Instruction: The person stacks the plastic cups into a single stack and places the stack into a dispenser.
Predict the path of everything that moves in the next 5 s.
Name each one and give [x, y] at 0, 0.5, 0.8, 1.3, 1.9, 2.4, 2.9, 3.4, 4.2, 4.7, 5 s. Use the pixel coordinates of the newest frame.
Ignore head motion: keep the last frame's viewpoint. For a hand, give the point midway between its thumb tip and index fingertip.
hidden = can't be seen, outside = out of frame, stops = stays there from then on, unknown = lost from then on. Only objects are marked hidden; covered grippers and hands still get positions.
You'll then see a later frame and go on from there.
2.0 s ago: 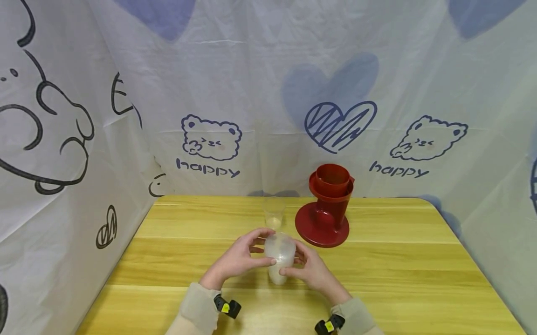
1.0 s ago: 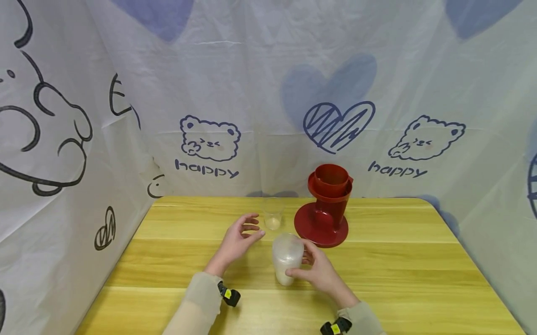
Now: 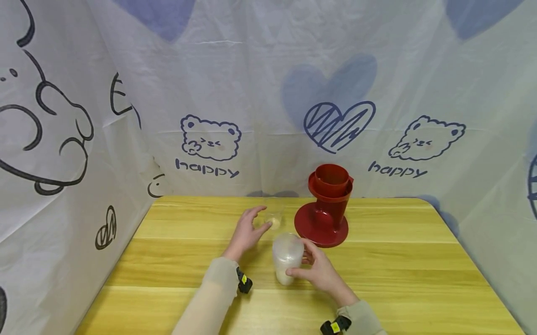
single clear plastic cup: [274, 214] [273, 215] [271, 215] [269, 218] [266, 218] [265, 217] [267, 215] [271, 214] [283, 227] [285, 232] [286, 235]
left hand: [267, 212] [268, 217] [268, 218] [267, 214] [264, 210] [264, 208] [265, 208] [267, 206] [278, 219] [281, 223] [282, 226]

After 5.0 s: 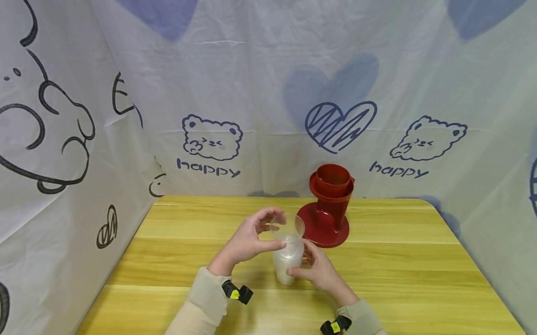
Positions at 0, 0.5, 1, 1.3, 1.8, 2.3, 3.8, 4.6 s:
single clear plastic cup: [287, 234] [289, 244] [290, 249] [288, 251] [288, 252] [288, 253] hidden hidden
left hand: [283, 225] [284, 232] [284, 236] [284, 238] [283, 241] [283, 241] [275, 244] [277, 243]

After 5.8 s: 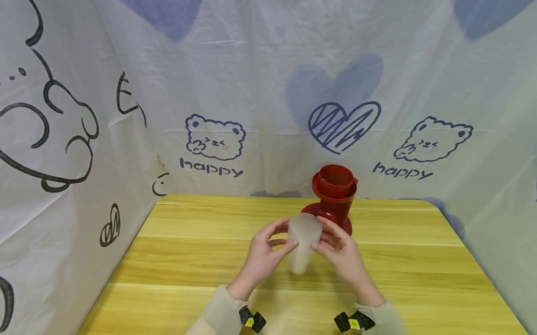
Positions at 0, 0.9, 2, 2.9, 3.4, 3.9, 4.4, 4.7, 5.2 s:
stack of translucent plastic cups: [303, 242] [311, 218] [321, 194] [332, 165] [336, 156] [339, 150] [340, 150] [341, 150] [340, 155]
left hand: [291, 227] [298, 207] [307, 183] [316, 152] [320, 142] [323, 136] [327, 140] [328, 140] [328, 151]
right hand: [310, 228] [319, 205] [327, 180] [339, 150] [342, 141] [345, 136] [347, 138] [348, 137] [346, 143]

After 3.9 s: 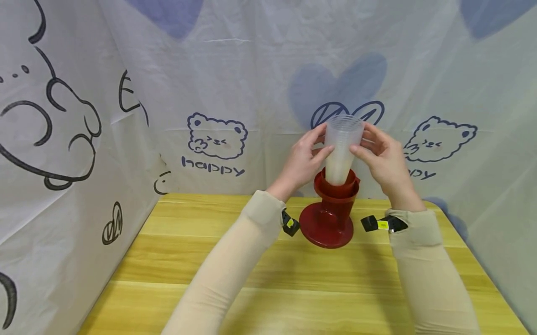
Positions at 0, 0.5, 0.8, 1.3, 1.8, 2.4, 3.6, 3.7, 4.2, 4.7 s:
stack of translucent plastic cups: [341, 150] [343, 150] [343, 150] [343, 155] [341, 164] [339, 170] [339, 174] [339, 174] [338, 177] hidden
left hand: [326, 136] [330, 140] [331, 140] [331, 150] [329, 161] [328, 169] [328, 175] [328, 176] stops
right hand: [348, 135] [350, 137] [351, 136] [349, 143] [346, 153] [344, 162] [344, 163] [344, 164] [342, 167] unknown

